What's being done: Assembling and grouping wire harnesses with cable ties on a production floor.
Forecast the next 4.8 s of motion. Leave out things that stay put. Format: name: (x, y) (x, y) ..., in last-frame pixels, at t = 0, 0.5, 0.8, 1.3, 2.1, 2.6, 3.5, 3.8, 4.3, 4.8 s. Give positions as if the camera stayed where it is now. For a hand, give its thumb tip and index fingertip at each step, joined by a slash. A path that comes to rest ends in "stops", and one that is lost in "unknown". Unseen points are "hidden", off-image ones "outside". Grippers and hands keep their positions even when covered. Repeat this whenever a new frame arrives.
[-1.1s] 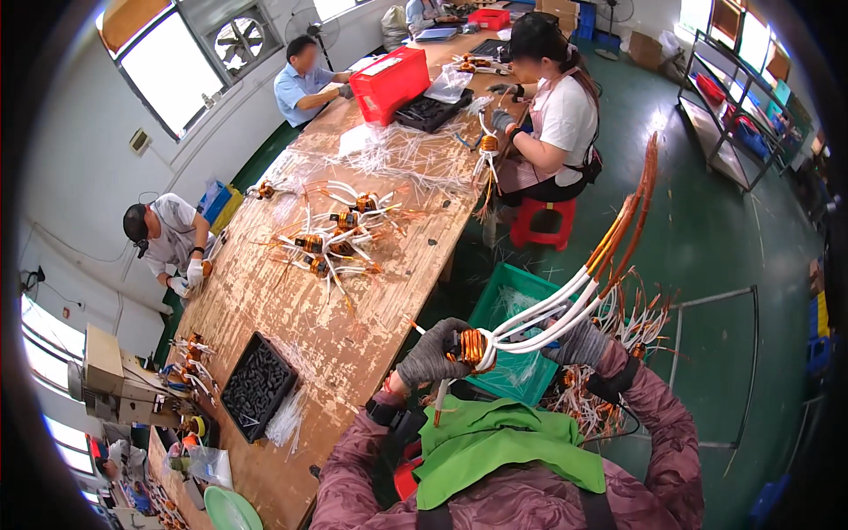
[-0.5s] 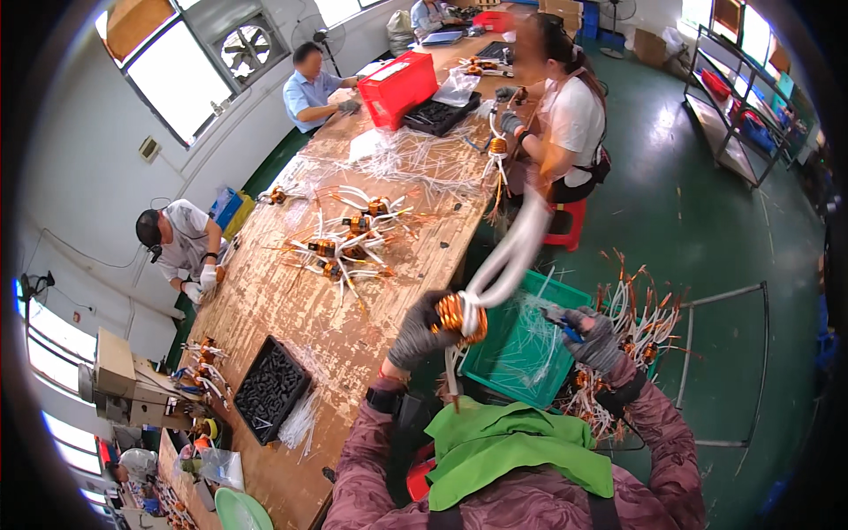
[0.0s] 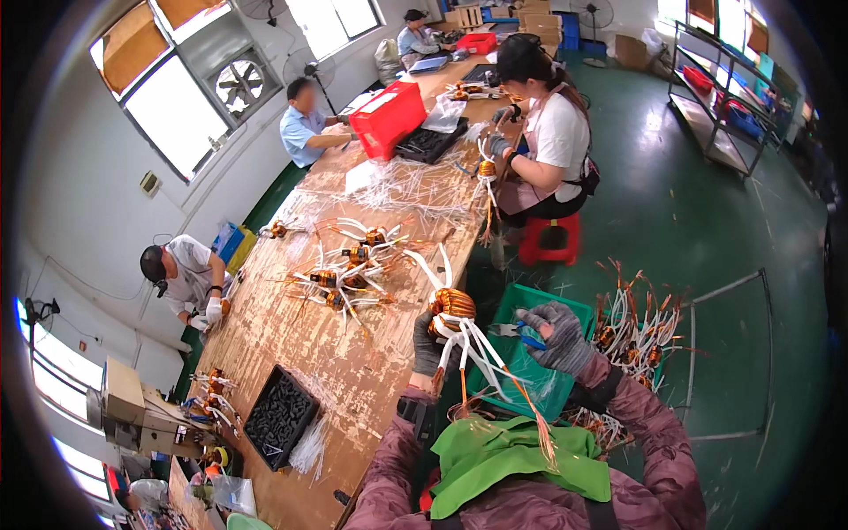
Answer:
copper coil with white-sleeved leads: (452, 311) (469, 315) (480, 308) (499, 315) (466, 292) (330, 268) stops
blue-handled cutters: (525, 334) (519, 328) (549, 330) (548, 343) (559, 374) (564, 388) (558, 355) (542, 324) (583, 325) (637, 339)
left hand: (426, 311)/(448, 301) (445, 318)/(465, 310) (453, 309)/(474, 302) (474, 307)/(494, 304) (472, 288)/(474, 281) (366, 270)/(357, 272) (440, 294)/(453, 297) (530, 332)/(540, 334) (545, 359)/(558, 346) (214, 446)/(197, 397)
right hand: (530, 345)/(523, 314) (525, 337)/(516, 312) (537, 330)/(535, 316) (546, 347)/(546, 319) (567, 387)/(568, 375) (561, 406)/(565, 392) (551, 371)/(554, 357) (534, 343)/(532, 332) (566, 337)/(563, 332) (643, 335)/(641, 333)

